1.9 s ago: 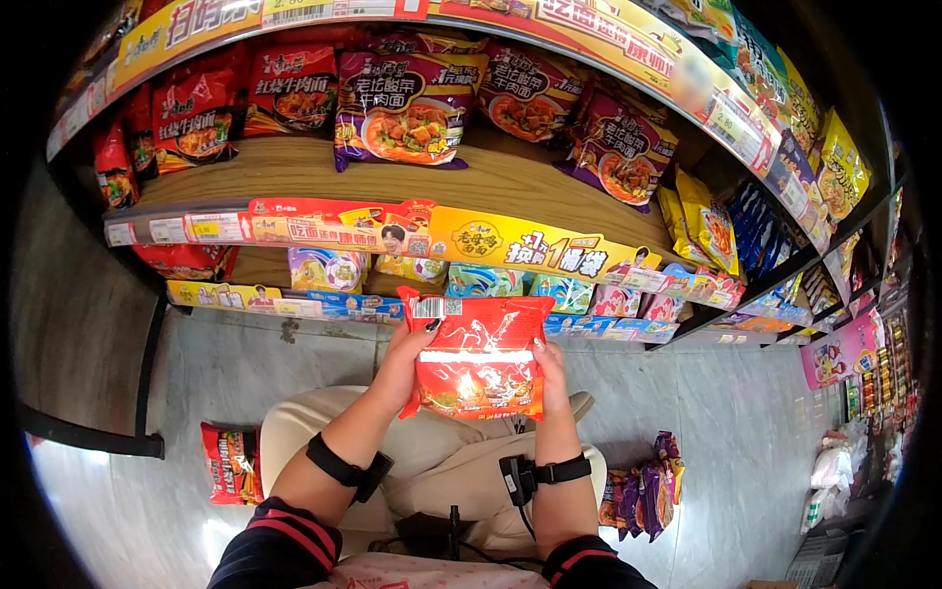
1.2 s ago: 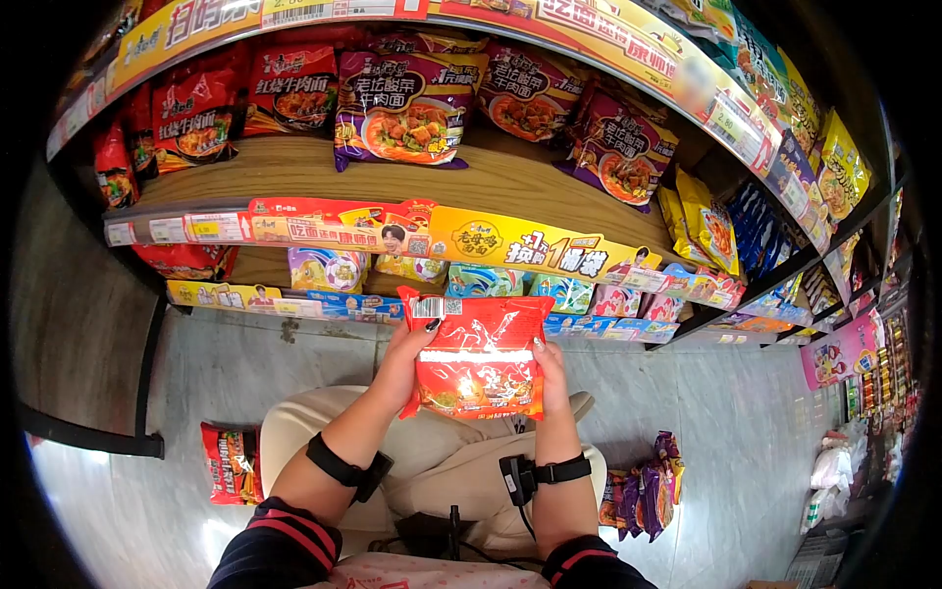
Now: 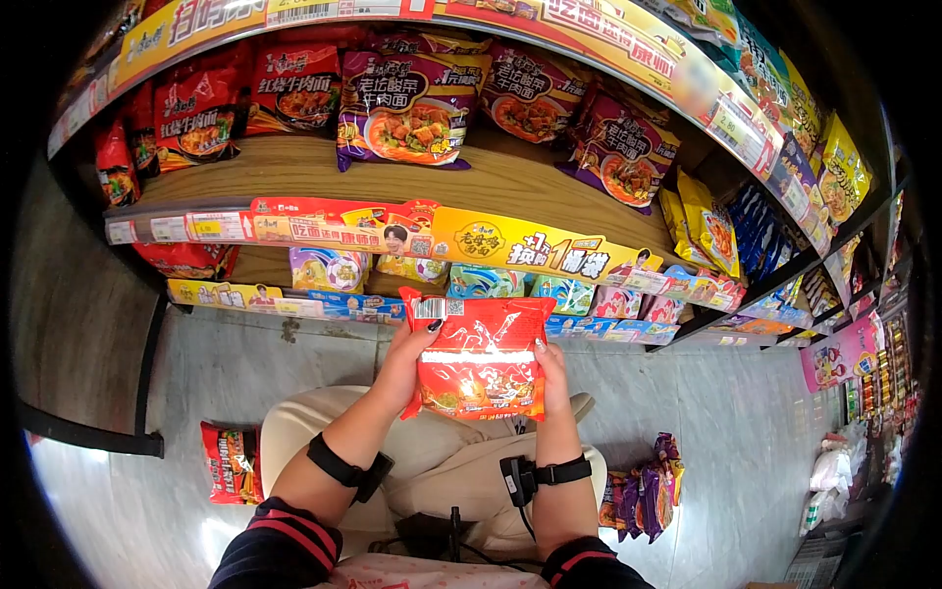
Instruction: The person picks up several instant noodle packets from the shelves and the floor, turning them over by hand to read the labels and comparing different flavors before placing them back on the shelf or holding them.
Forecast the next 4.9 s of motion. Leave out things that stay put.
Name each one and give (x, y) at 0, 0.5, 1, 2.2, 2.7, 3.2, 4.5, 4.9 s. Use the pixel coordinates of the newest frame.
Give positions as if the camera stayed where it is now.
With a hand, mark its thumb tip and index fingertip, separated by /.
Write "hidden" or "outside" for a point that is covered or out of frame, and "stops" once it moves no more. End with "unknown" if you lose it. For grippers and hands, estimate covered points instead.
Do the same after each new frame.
red instant noodle packet: (478, 356) (481, 357) (181, 407) (228, 481) stops
purple instant noodle packet: (405, 109) (405, 109) (405, 109) (405, 109) (405, 109) (419, 118) (505, 332) (464, 346)
purple instant noodle packet: hidden hidden hidden hidden (420, 58) (433, 70) (501, 265) (494, 363)
left hand: (433, 325)/(442, 307) (452, 340)/(458, 319) (181, 439)/(166, 407) (212, 314)/(229, 286) (308, 111)/(325, 61) (430, 68)/(436, 23) (516, 352)/(561, 255) (492, 323)/(482, 304)
right hand: (540, 340)/(520, 339) (544, 334)/(531, 335) (525, 336)/(507, 358) (518, 343)/(503, 362) (519, 342)/(503, 362) (520, 342)/(505, 360) (547, 363)/(527, 319) (552, 345)/(513, 334)

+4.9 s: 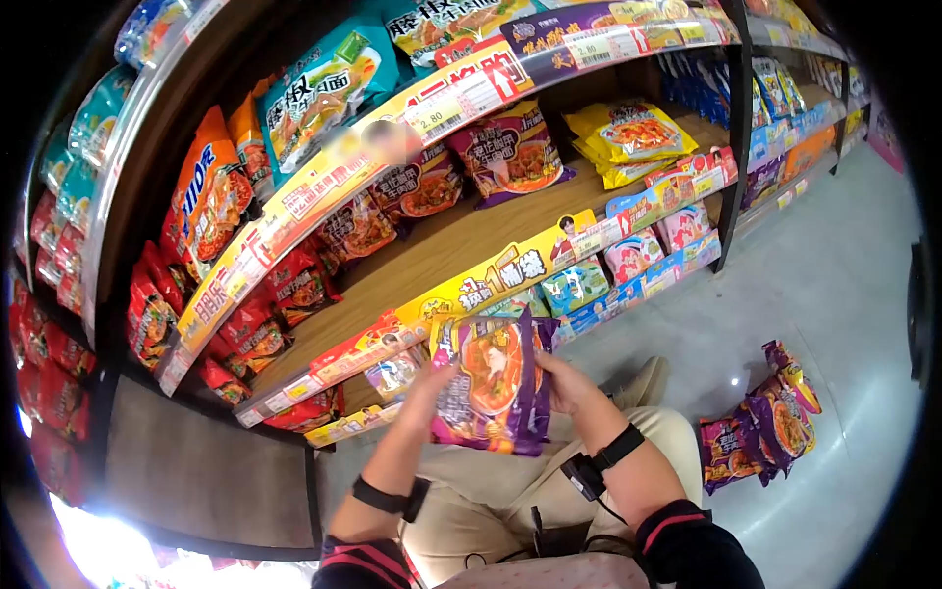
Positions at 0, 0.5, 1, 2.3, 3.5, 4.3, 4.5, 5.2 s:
purple instant noodle packet: (480, 383) (490, 403) (464, 391) (433, 415) (417, 428) (418, 428) stops
purple instant noodle packet: (527, 381) (561, 370) (559, 344) (552, 355) (591, 371) stops
left hand: (453, 363)/(459, 351) (448, 392)/(449, 379) (414, 394)/(428, 383) (412, 400)/(436, 386) (412, 408)/(429, 407) (415, 408)/(435, 404) (414, 408)/(436, 401) (418, 409)/(444, 400)
right hand: (532, 349)/(508, 356) (536, 338)/(524, 340) (543, 321)/(519, 319) (555, 330)/(531, 327) (525, 344)/(506, 355) (523, 349)/(498, 361) (519, 351)/(505, 365) (527, 354)/(512, 366)

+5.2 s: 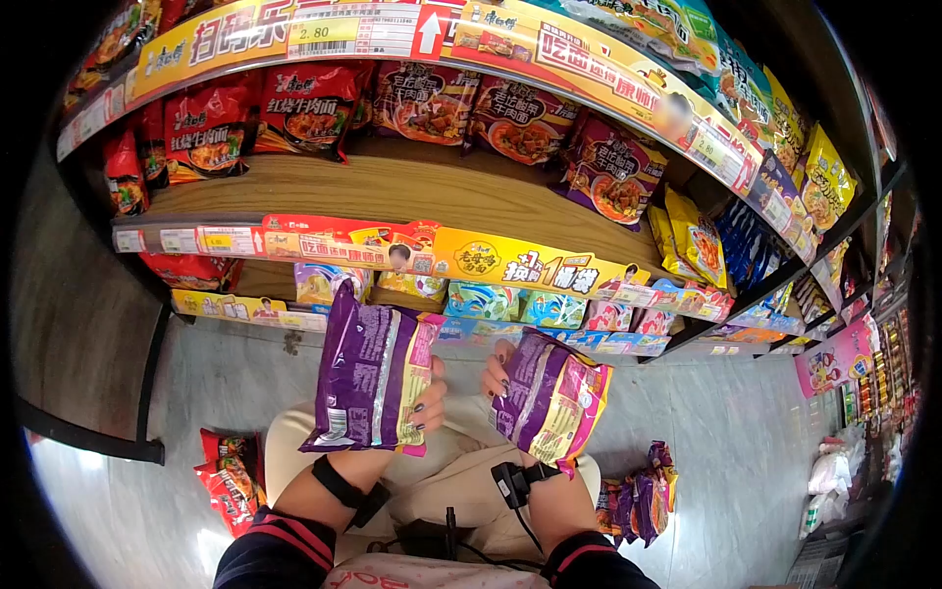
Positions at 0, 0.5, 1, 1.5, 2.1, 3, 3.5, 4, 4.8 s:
purple instant noodle packet: (375, 375) (456, 394) (467, 384) (355, 407) (211, 501) (206, 501) (202, 502) (202, 493) (202, 493)
purple instant noodle packet: (551, 399) (498, 389) (515, 383) (390, 390) (223, 487) (219, 485) stops
left hand: (396, 358)/(443, 366) (427, 352)/(458, 352) (431, 355)/(444, 357) (311, 381)/(324, 360) (192, 494)/(212, 481) (182, 490)/(202, 479) (179, 497)/(205, 484) (158, 488)/(146, 492) (179, 215)/(176, 175)
right hand: (529, 356)/(507, 358) (510, 336)/(486, 339) (521, 338)/(507, 341) (501, 352)/(471, 350) (499, 351)/(481, 350) (492, 354)/(478, 354) (491, 355)/(477, 355) (487, 356)/(478, 356) (483, 350)/(472, 354)

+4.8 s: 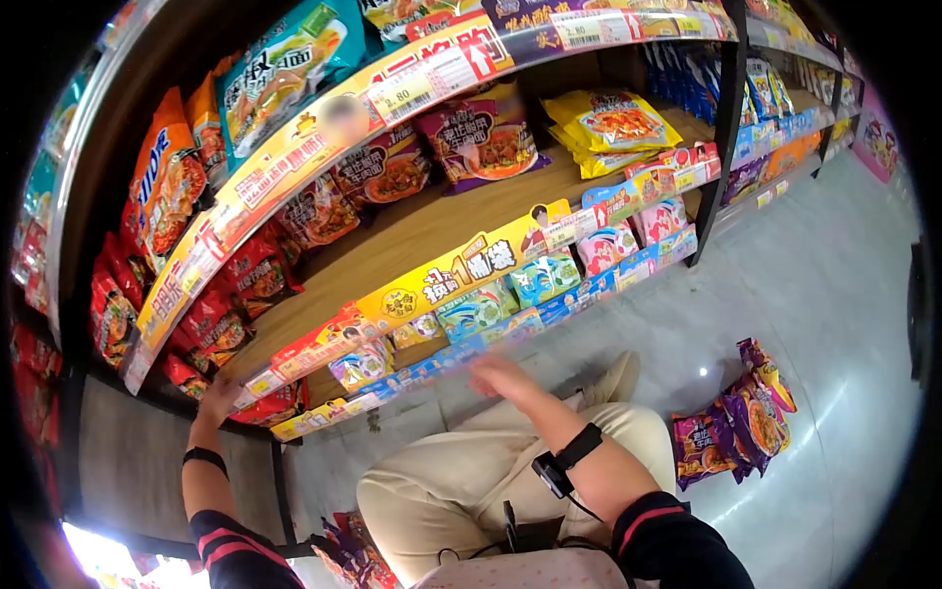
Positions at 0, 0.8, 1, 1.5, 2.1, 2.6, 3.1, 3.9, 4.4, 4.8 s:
red instant noodle packet: (263, 275) (263, 275) (263, 275) (256, 281) (261, 316) (360, 415) (453, 387) (459, 373) stops
red instant noodle packet: hidden hidden hidden hidden (257, 291) (376, 366) (482, 338) (490, 335) stops
left hand: (234, 382)/(219, 360) (260, 264)/(230, 246) (280, 232)/(259, 201) (259, 238)/(243, 205) (249, 326)/(229, 298) (357, 441)/(318, 397) (401, 373)/(394, 357) (395, 377)/(397, 365) stops
right hand: (470, 362)/(469, 368) (468, 366)/(467, 369) (472, 364)/(468, 367) (467, 365)/(465, 368) (471, 361)/(473, 368) (465, 389)/(441, 358) (503, 336)/(493, 323) stops

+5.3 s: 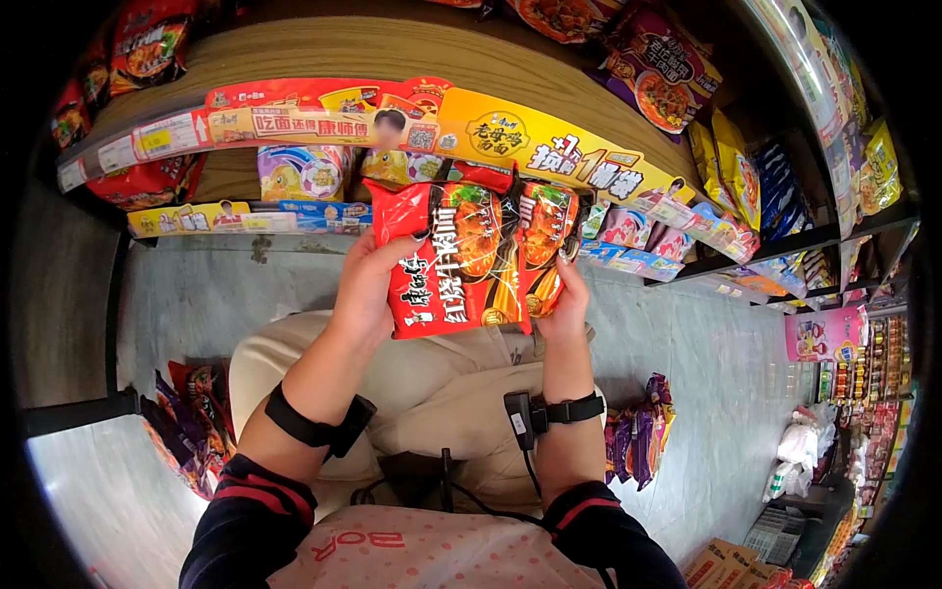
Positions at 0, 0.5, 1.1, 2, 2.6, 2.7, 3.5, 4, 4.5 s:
red instant noodle packet: (450, 258) (451, 258) (430, 234) (333, 297) stops
red instant noodle packet: (540, 245) (540, 245) (562, 249) (634, 316) (626, 315) (625, 315) (601, 304) (583, 322) (580, 319)
left hand: (415, 233)/(417, 216) (416, 238)/(419, 217) (372, 204)/(410, 190) (374, 252)/(413, 294) (389, 268)/(416, 306) (388, 267)/(416, 305) (385, 249)/(420, 270) (380, 244)/(425, 263) (382, 243)/(429, 263)

